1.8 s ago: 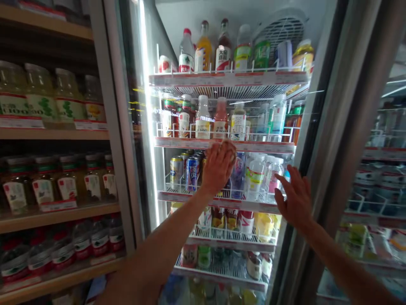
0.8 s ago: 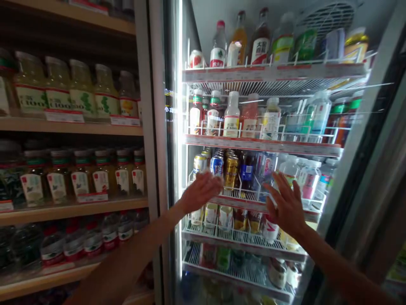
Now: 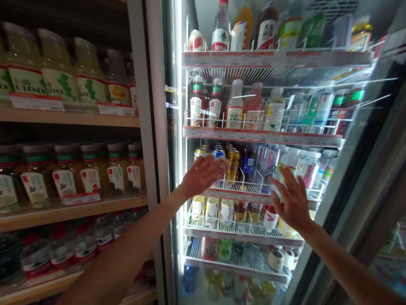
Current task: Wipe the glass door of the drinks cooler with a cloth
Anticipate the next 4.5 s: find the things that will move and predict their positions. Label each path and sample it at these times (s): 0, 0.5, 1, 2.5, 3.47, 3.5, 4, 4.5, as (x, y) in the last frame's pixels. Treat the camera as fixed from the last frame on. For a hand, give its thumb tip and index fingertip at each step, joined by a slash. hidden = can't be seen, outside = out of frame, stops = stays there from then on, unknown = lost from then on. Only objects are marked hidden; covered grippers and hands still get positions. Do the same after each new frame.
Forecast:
beige cleaning cloth: (218, 164) (272, 181) (317, 157) (236, 185) (230, 184) (233, 182) (230, 170) (334, 161)
left hand: (217, 181)/(225, 173) (259, 185)/(274, 178) (304, 180)/(326, 172) (228, 189)/(239, 184) (225, 187)/(232, 176) (231, 190)/(239, 179) (214, 200)/(206, 180) (215, 200)/(211, 185)
right hand: (272, 190)/(267, 179) (300, 194)/(303, 176) (361, 207)/(364, 187) (275, 197)/(270, 184) (261, 196)/(255, 181) (258, 197)/(252, 182) (239, 181)/(230, 170) (306, 182)/(306, 165)

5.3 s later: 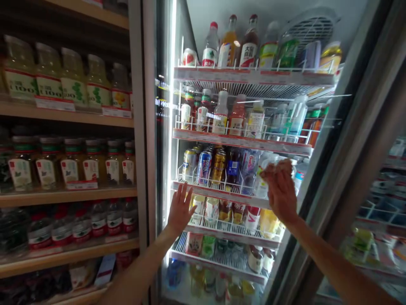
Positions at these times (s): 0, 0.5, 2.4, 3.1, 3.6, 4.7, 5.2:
beige cleaning cloth: (275, 170) (218, 201) (286, 188) (250, 183) (233, 161) (238, 197) (325, 161)
left hand: (194, 204)/(192, 188) (182, 202)/(186, 186) (196, 204)/(202, 189) (205, 202)/(211, 188) (193, 197)/(198, 183) (192, 191)/(198, 177) (201, 176)/(202, 160)
right hand: (266, 198)/(261, 184) (227, 200)/(213, 192) (272, 207)/(269, 193) (259, 193)/(252, 181) (228, 183)/(220, 170) (248, 197)/(239, 186) (291, 175)/(298, 158)

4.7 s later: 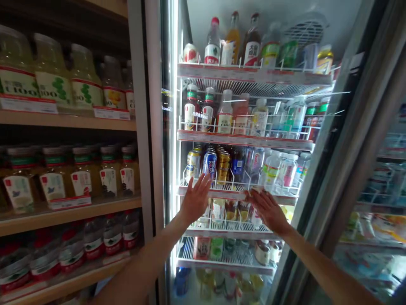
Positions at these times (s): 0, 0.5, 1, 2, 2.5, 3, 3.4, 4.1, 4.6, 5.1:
beige cleaning cloth: (254, 195) (335, 153) (282, 141) (247, 107) (235, 108) (221, 108) (207, 100) (267, 84) (227, 48) (317, 78)
left hand: (206, 193)/(212, 178) (215, 178)/(216, 161) (209, 155)/(205, 139) (198, 136)/(197, 120) (191, 134)/(191, 117) (204, 135)/(198, 130) (210, 116)/(210, 101) (256, 95)/(261, 85) (261, 70)/(262, 55) (304, 90)/(311, 82)
right hand: (262, 194)/(255, 184) (302, 169)/(309, 152) (289, 151)/(289, 134) (259, 122)/(254, 104) unknown

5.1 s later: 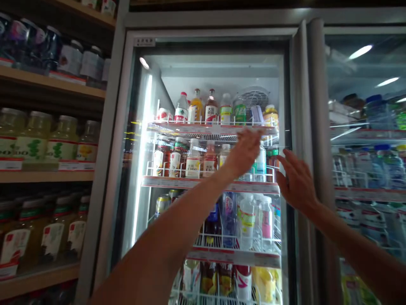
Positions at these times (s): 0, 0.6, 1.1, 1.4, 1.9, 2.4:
beige cleaning cloth: (252, 136) (198, 122) (247, 146) (207, 160) (205, 201) (201, 200)
left hand: (244, 145)/(251, 138) (222, 137)/(223, 126) (187, 183)/(175, 160) (160, 197)/(150, 177) (148, 228)/(151, 207) (136, 255)/(143, 229)
right hand: (279, 172)/(279, 155) (288, 168)/(287, 147) (240, 153)/(242, 140) (214, 169)/(210, 155) (200, 209)/(202, 189) (184, 242)/(183, 220)

